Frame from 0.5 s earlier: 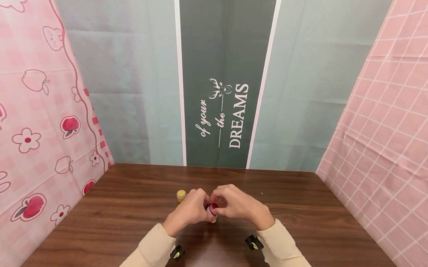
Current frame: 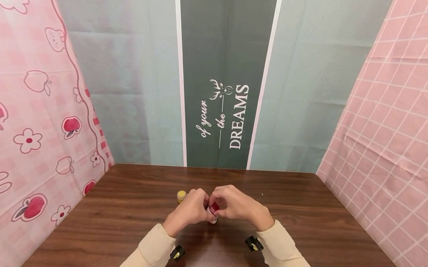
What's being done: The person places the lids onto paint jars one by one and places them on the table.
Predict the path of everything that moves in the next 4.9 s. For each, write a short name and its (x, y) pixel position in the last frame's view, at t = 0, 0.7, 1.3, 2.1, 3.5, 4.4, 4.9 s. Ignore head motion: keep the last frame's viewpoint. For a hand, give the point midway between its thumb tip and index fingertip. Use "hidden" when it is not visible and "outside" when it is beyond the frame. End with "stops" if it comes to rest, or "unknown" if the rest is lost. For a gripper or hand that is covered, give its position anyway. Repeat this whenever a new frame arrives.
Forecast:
red paint jar with lid: (213, 209) (212, 209) (213, 209) (212, 209) (212, 208) (193, 202) (190, 210)
left hand: (218, 219) (218, 220) (217, 217) (215, 218) (217, 218) (195, 209) (190, 216)
right hand: (216, 213) (215, 211) (217, 211) (215, 210) (218, 211) (219, 199) (222, 205)

